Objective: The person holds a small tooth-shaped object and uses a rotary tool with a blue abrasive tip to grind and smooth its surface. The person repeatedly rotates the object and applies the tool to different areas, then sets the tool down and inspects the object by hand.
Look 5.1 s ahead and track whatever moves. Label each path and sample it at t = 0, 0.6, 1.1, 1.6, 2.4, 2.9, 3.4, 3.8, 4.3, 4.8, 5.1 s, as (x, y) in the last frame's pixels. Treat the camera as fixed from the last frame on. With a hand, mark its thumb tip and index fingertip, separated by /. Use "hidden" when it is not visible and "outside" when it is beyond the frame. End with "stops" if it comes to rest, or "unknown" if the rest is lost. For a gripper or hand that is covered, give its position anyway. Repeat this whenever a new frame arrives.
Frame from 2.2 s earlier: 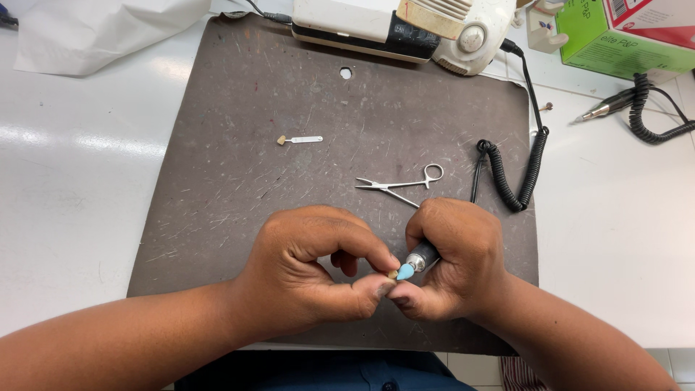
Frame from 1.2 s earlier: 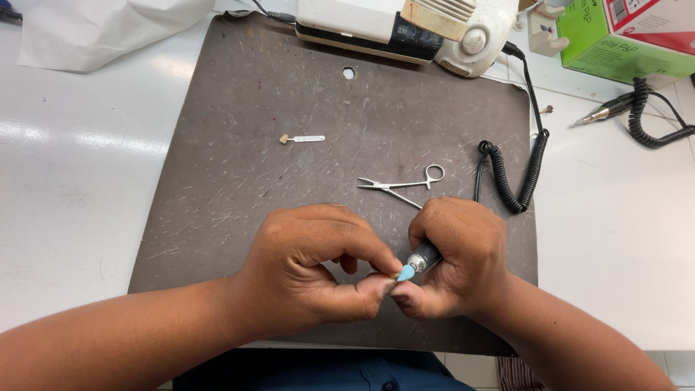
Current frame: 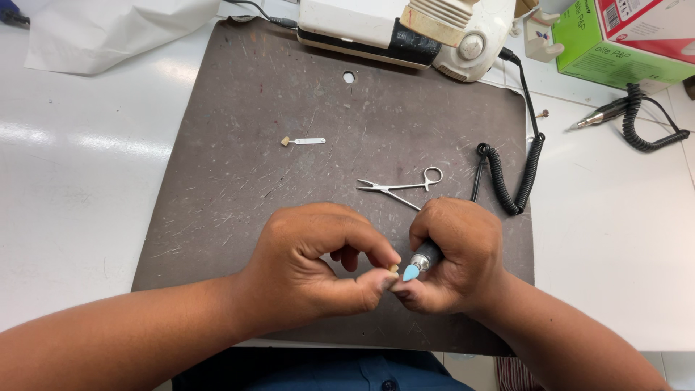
small tooth-shaped dental crown: (393, 268) (385, 231) (382, 224) (369, 192) (374, 221) (389, 252) (396, 261) (393, 255) stops
black rotary tool with blue tip: (428, 254) (449, 280) (449, 268) (468, 143) (516, 260) (476, 318) (477, 327) (466, 317) stops
left hand: (386, 283)/(386, 266) (374, 234)/(391, 233) (372, 221)/(388, 232) (362, 192)/(375, 204) (371, 230)/(372, 227) (391, 263)/(387, 251) (393, 273)/(392, 262) (388, 266)/(388, 261) (390, 267)/(389, 265) stops
right hand: (390, 287)/(425, 250) (392, 269)/(421, 241) (409, 269)/(433, 231) (482, 143)/(467, 126) (478, 255)/(482, 203) (442, 325)/(463, 287) (445, 332)/(460, 299) (435, 326)/(444, 291) (441, 324)/(459, 292) stops

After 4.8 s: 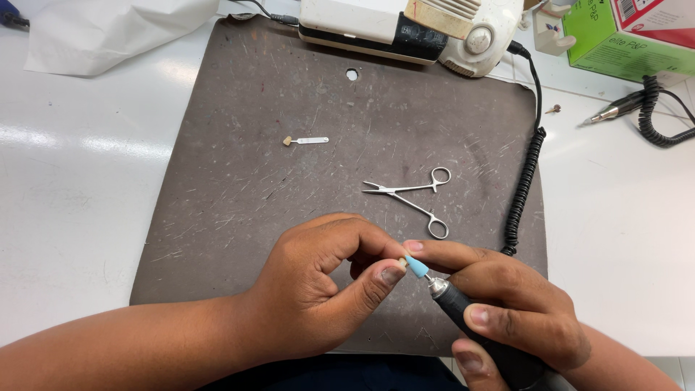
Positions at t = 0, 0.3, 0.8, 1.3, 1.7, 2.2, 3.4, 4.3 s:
small tooth-shaped dental crown: (403, 262) (403, 260) (403, 263) (403, 265) (406, 275) (405, 280) (405, 278) (404, 273)
black rotary tool with blue tip: (484, 332) (485, 331) (487, 335) (490, 337) (498, 347) (495, 346) (495, 348) (487, 346)
left hand: (397, 273)/(397, 271) (397, 273)/(397, 271) (399, 277)/(398, 271) (402, 277)/(400, 274) (404, 290)/(405, 277) stops
right hand: (454, 336)/(475, 302) (453, 334)/(473, 300) (456, 339)/(480, 305) (461, 345)/(476, 305) (467, 357)/(494, 321) (471, 358)/(489, 317) (468, 360)/(491, 322) (463, 356)/(479, 315)

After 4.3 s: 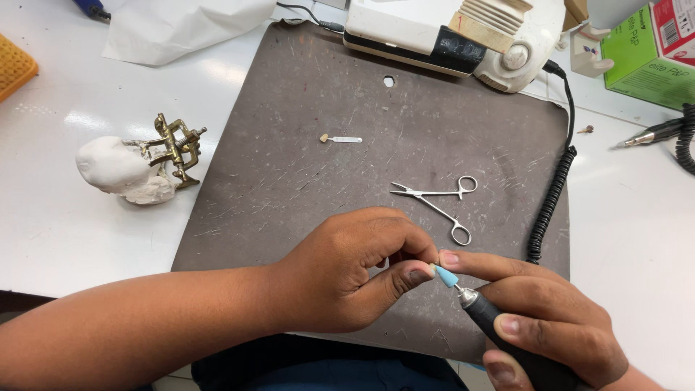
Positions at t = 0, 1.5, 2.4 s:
small tooth-shaped dental crown: (432, 267) (431, 249) (420, 239)
black rotary tool with blue tip: (510, 339) (499, 293) (547, 309)
left hand: (433, 282)/(428, 271) (429, 254)/(422, 256) (419, 251)/(418, 241)
right hand: (485, 348)/(504, 308) (433, 267)/(463, 261) (511, 321)/(513, 264)

